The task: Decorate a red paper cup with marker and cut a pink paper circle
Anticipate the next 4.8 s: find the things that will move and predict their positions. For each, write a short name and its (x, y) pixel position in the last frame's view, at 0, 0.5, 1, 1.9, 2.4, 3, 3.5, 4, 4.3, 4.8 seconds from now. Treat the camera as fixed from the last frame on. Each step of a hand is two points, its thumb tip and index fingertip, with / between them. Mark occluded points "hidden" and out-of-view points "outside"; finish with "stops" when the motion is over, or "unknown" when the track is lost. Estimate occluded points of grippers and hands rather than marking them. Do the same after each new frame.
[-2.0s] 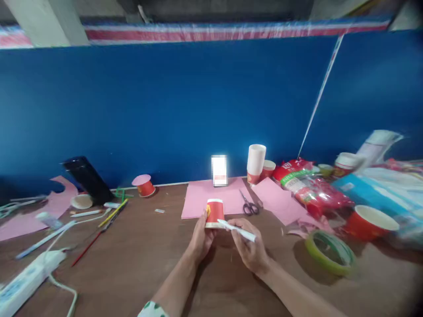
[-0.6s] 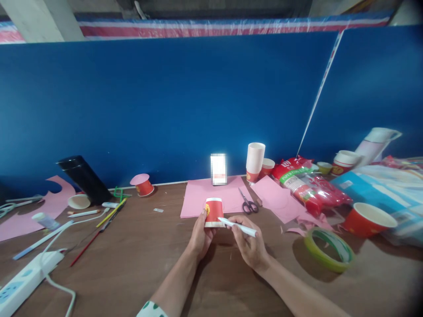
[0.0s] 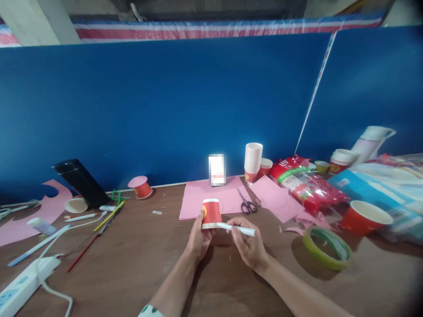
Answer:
red paper cup: (211, 213) (211, 213) (211, 213) (211, 215) (211, 215) (212, 215) (212, 215) (210, 215) (210, 215) (200, 209)
white marker pen: (237, 228) (240, 226) (240, 227) (236, 230) (236, 231) (236, 230) (242, 226) (234, 216) (235, 210) (231, 218)
left hand: (205, 211)/(211, 209) (204, 211)/(211, 209) (204, 210)/(212, 206) (205, 212)/(214, 210) (205, 212)/(213, 209) (204, 210)/(214, 209) (204, 210)/(211, 209) (203, 211)/(211, 210) (204, 210)/(212, 209) (194, 207)/(199, 203)
right hand: (233, 227)/(229, 229) (236, 224)/(231, 226) (234, 226)/(229, 223) (231, 229)/(227, 227) (230, 230)/(226, 227) (230, 229)/(227, 227) (236, 226)/(230, 220) (228, 214)/(223, 209) (231, 207)/(227, 201) (228, 215)/(223, 209)

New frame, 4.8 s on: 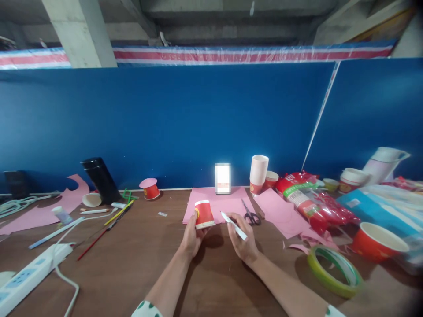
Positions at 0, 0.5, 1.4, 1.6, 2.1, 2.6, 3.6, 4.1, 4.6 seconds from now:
right hand: (230, 222)/(226, 216) (228, 225)/(224, 220) (229, 223)/(226, 221) (229, 224)/(225, 223) stops

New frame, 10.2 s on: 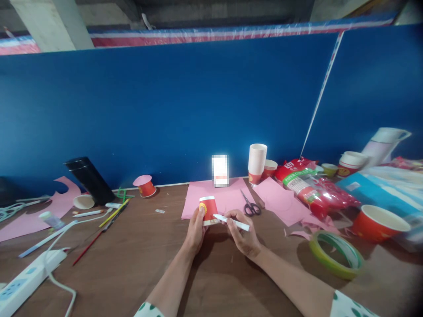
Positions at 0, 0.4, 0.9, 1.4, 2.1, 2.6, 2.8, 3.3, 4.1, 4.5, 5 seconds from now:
right hand: (228, 219)/(226, 221) (231, 217)/(227, 221) (229, 217)/(226, 222) (231, 215)/(226, 221) (230, 217)/(225, 224) (231, 215)/(227, 221) (230, 215)/(228, 222) (229, 217)/(226, 223) (230, 215)/(227, 222) (234, 211)/(230, 221) (232, 212)/(229, 223)

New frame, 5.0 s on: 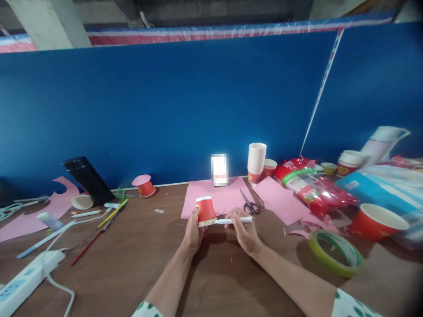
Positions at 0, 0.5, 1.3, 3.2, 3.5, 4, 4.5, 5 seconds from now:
right hand: (232, 211)/(228, 222) (233, 211)/(228, 222) (232, 211)/(228, 222) (226, 213)/(226, 218) (229, 211)/(229, 217) (230, 213)/(228, 214) (229, 214)/(228, 215) (223, 220)/(221, 219)

